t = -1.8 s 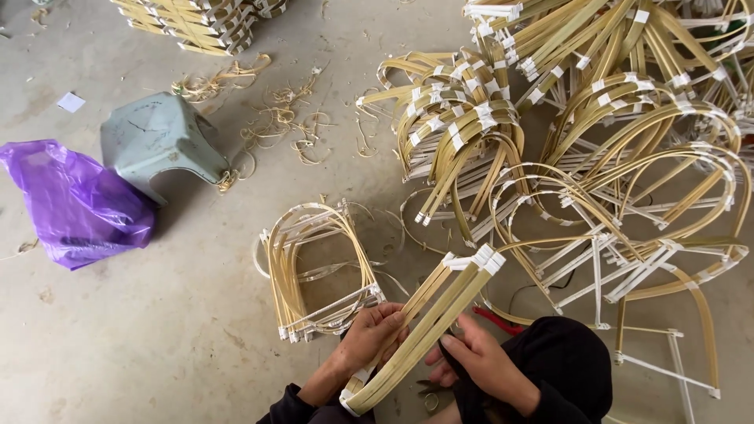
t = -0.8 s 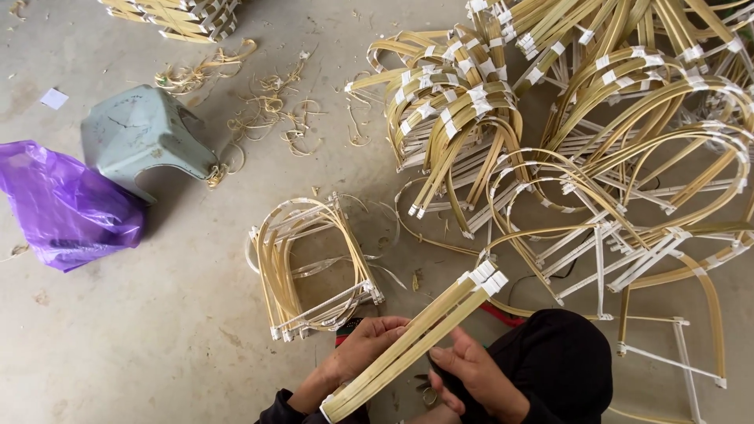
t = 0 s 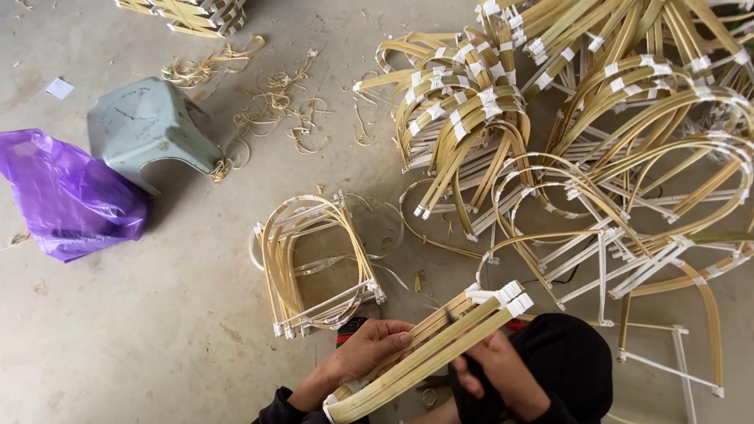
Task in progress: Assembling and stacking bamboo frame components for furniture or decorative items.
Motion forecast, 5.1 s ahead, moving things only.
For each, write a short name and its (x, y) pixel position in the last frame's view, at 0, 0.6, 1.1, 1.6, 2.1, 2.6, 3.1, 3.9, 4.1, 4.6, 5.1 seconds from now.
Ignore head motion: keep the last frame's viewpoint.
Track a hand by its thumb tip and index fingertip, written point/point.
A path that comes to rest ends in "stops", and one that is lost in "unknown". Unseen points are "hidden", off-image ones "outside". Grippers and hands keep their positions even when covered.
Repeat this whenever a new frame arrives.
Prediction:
U-shaped bamboo frame with white crossbar: (426, 349) (426, 342) (432, 350) (433, 350) (432, 347) (428, 346) (426, 345) (380, 282) (325, 262) (305, 270) (305, 270)
dark-bladed knife: (467, 351) (449, 353) (431, 345) (431, 341) (435, 338) (429, 339) (418, 338) (460, 341) (447, 353) (408, 352) (408, 352)
left hand: (408, 333)/(423, 336) (408, 333)/(423, 337) (407, 334)/(425, 336) (404, 334)/(421, 335) (400, 332)/(418, 334) (398, 332)/(417, 333) (396, 332)/(416, 333) (343, 287)/(352, 279) (284, 284)/(286, 274) (270, 284)/(249, 274) (265, 285)/(243, 271)
right hand: (463, 334)/(456, 346) (446, 342)/(440, 353) (438, 339)/(424, 326) (435, 344)/(426, 329) (442, 341)/(433, 324) (432, 348)/(425, 326) (424, 351)/(421, 327) (458, 330)/(460, 310) (452, 358)/(448, 327) (484, 307)/(483, 285) (456, 255)/(453, 246)

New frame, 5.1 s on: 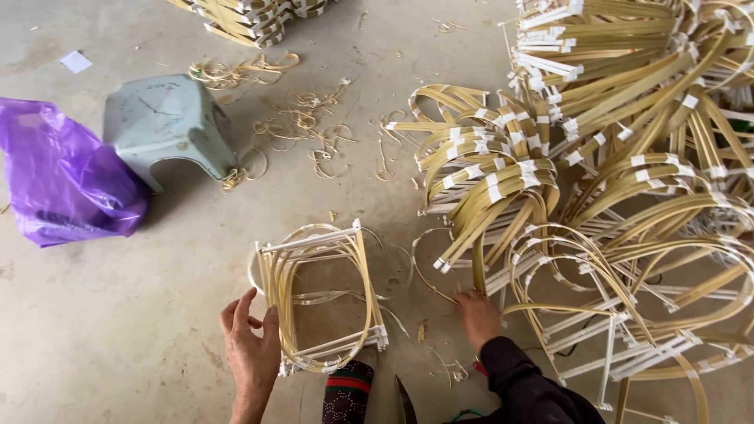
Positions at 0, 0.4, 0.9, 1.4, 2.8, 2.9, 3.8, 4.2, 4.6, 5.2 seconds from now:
U-shaped bamboo frame with white crossbar: (481, 245) (551, 246) (611, 289) (322, 291) (317, 302) (319, 301) (325, 295) (325, 295) (328, 290) (318, 291)
thin translucent white tie strip: (309, 299) (309, 299) (309, 299) (309, 299) (309, 299) (309, 299) (309, 299) (309, 299) (309, 299) (266, 298)
left hand: (274, 310)/(253, 291) (270, 310)/(253, 290) (265, 307)/(252, 286) (265, 303)/(264, 287) (260, 293)/(254, 281) (268, 295)/(255, 279) (264, 286)/(251, 272) (249, 284)/(251, 274) (260, 286)/(262, 266) (284, 308)/(285, 303)
right hand: (461, 305)/(459, 295) (603, 291)/(598, 276) (725, 304)/(692, 295) (392, 288)/(387, 268) (316, 381)/(303, 354) (350, 324)/(344, 305) (427, 297)/(420, 283) (392, 279)/(395, 261) (377, 272)/(383, 263) (361, 227)/(355, 210)

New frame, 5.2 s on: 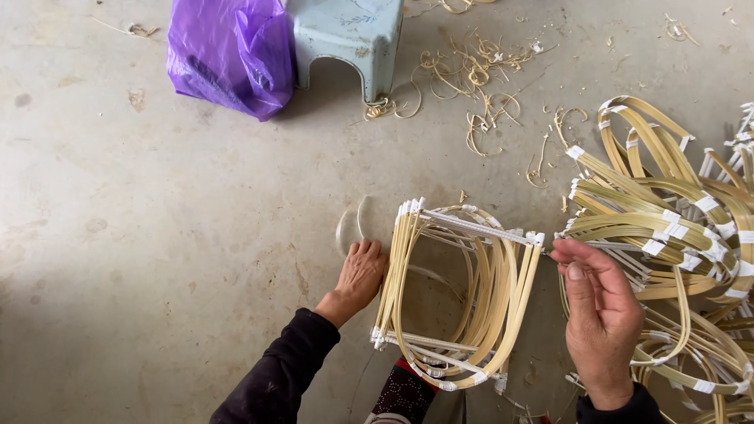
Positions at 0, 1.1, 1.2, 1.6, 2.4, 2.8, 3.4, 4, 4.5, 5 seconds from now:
thin translucent white tie strip: (368, 250) (342, 257) (352, 265) (367, 261) (400, 260) (407, 261) (419, 283) (404, 261) (408, 267) (406, 267)
left hand: (379, 268)/(381, 263) (326, 252)/(325, 252) (338, 254)/(343, 248) (357, 255)/(363, 246) (382, 262)/(391, 257) (414, 283)/(416, 279) (413, 295)/(425, 284) (389, 264)/(398, 265) (384, 258)/(397, 267) (351, 246)/(365, 258)
right hand: (576, 268)/(573, 242) (415, 286)/(410, 276) (413, 276)/(413, 274) (437, 292)/(440, 288) (431, 298)/(416, 278) (422, 277)/(416, 258) (408, 281)/(419, 278) (439, 254)/(425, 251) (451, 256)/(424, 250) (455, 247)/(450, 232)

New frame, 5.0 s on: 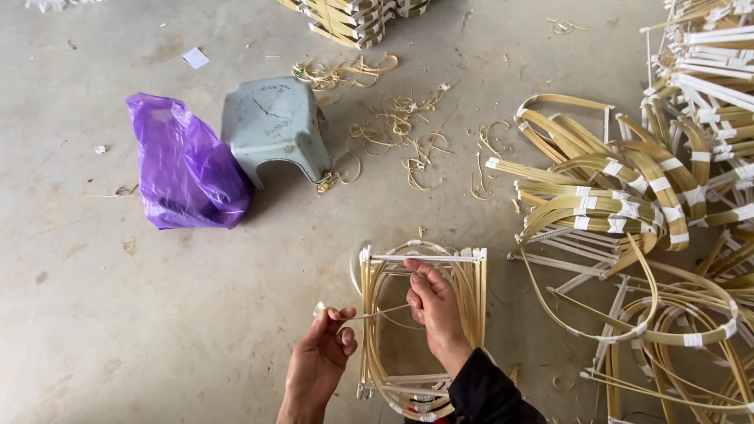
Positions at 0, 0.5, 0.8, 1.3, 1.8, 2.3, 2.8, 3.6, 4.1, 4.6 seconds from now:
thin translucent white tie strip: (375, 313) (381, 305) (382, 307) (376, 302) (368, 310) (367, 306) (359, 307) (369, 302) hidden hidden
thin translucent white tie strip: hidden hidden hidden hidden hidden hidden hidden (487, 350) (487, 350) (502, 325)
left hand: (319, 312)/(333, 319) (331, 288)/(331, 302) (366, 309)/(377, 320) (371, 305)/(382, 296) (361, 309)/(363, 306) (361, 312)/(364, 307) (353, 309)/(355, 300) (349, 321)/(335, 301) (413, 344)/(421, 330) (406, 334)/(412, 312)
right hand: (413, 278)/(405, 266) (422, 267)/(415, 268) (414, 280)/(406, 258) (370, 315)/(366, 308) (374, 317)/(374, 310) (370, 305)/(372, 301) (366, 308)/(362, 313) (379, 291)/(381, 284) (509, 342)/(508, 334) (524, 329)/(528, 333)

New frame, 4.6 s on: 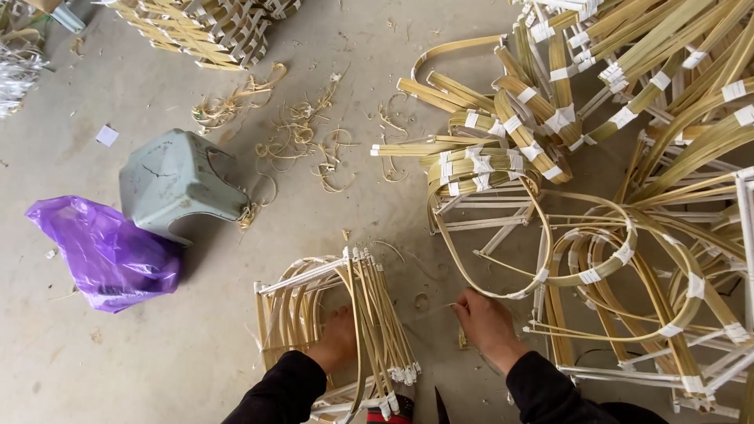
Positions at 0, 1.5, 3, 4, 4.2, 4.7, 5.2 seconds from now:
thin translucent white tie strip: (441, 307) (437, 295) (394, 317) (390, 313) (390, 322) (388, 301) (396, 300)
left hand: (359, 341)/(363, 316) (353, 332)/(349, 340) (392, 329)/(396, 319) (345, 313)/(369, 338) (351, 308)/(358, 339) (362, 300)/(353, 331) (387, 299)/(391, 319)
right hand: (454, 307)/(461, 310) (423, 314)/(415, 303) (392, 323)/(401, 314) (428, 280)/(416, 287) (426, 274)/(418, 285) (404, 258)/(400, 265) (410, 297)/(399, 288)

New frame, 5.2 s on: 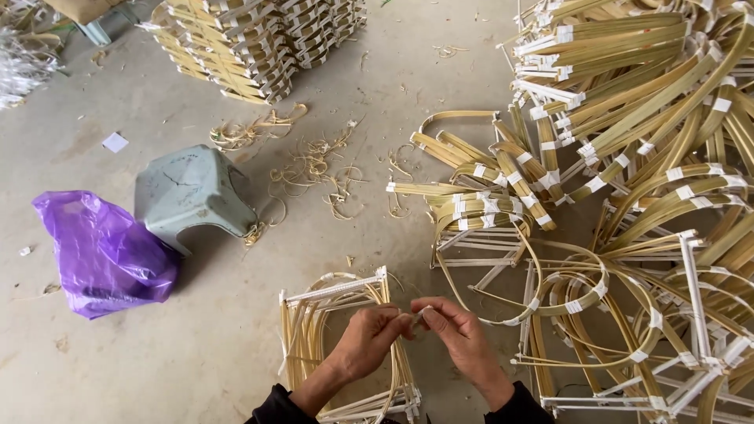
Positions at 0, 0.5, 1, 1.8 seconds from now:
thin translucent white tie strip: (415, 318) (418, 322) (407, 331) (401, 338)
left hand: (408, 317)/(408, 337) (408, 346)/(394, 320) (405, 339)/(398, 338) (395, 338)/(395, 333)
right hand: (426, 319)/(414, 310) (412, 334)/(407, 329) (411, 330)/(405, 326) (411, 337)/(403, 334)

